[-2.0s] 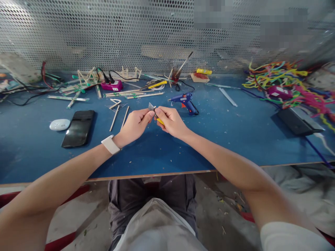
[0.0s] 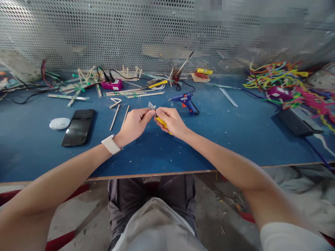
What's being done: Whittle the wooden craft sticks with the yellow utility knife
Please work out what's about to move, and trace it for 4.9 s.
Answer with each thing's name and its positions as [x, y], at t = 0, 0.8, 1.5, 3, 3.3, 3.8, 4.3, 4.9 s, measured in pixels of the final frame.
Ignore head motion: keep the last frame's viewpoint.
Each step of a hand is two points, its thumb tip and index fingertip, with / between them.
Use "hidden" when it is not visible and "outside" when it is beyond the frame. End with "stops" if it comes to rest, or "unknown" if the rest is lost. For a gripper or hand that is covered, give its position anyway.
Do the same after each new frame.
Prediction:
yellow utility knife: [160, 120] [157, 121] [160, 112] [160, 124] stops
thin wooden craft stick: [152, 109] [152, 109] [149, 106] [148, 111] [148, 112] [147, 112] [145, 112] [149, 112]
left hand: [156, 110]/[149, 122] [157, 107]/[146, 122] [153, 107]/[151, 113] [154, 112]/[145, 119] [156, 110]/[145, 119] [155, 110]/[148, 120] [155, 109]/[147, 119] [152, 113]/[144, 120]

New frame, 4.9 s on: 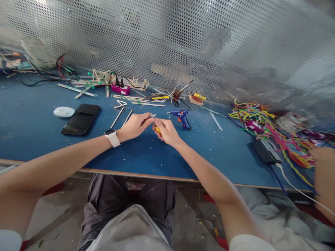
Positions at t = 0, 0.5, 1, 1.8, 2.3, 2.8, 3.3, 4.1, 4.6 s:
right hand: [154, 116]/[155, 130] [155, 114]/[154, 129] [156, 113]/[154, 128] [156, 114]/[154, 129] [157, 113]/[154, 128] [159, 114]/[155, 127] [160, 112]/[156, 126] [156, 115]/[154, 130] [157, 113]/[154, 128]

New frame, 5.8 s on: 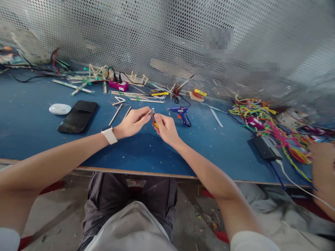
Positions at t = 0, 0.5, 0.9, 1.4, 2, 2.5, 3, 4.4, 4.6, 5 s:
yellow utility knife: [157, 125] [158, 126] [158, 126] [158, 125] [158, 126] [158, 125] [164, 121] [158, 126] stops
right hand: [156, 112]/[154, 126] [155, 110]/[154, 126] [156, 108]/[154, 124] [156, 108]/[154, 124] [157, 107]/[154, 124] [157, 109]/[155, 124] [164, 101]/[161, 118] [153, 109]/[155, 127] [153, 109]/[155, 126] [154, 107]/[155, 124]

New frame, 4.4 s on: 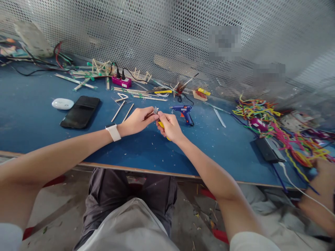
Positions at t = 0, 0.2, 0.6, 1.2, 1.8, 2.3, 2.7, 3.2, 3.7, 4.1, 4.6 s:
left hand: [157, 116]/[148, 119] [157, 115]/[147, 119] [157, 116]/[147, 118] [157, 116]/[148, 118] [156, 118]/[150, 119] [149, 111]/[152, 117] [151, 113]/[148, 118] [156, 118]/[150, 118] [157, 117]/[148, 118] [157, 117]/[147, 118] [154, 113]/[150, 119]
right hand: [157, 107]/[158, 125] [156, 107]/[158, 124] [158, 105]/[158, 122] [160, 106]/[158, 122] [164, 101]/[160, 119] [163, 104]/[161, 121] [158, 108]/[159, 125] [155, 106]/[159, 123] [156, 105]/[159, 123] [156, 105]/[158, 123] [163, 102]/[162, 120]

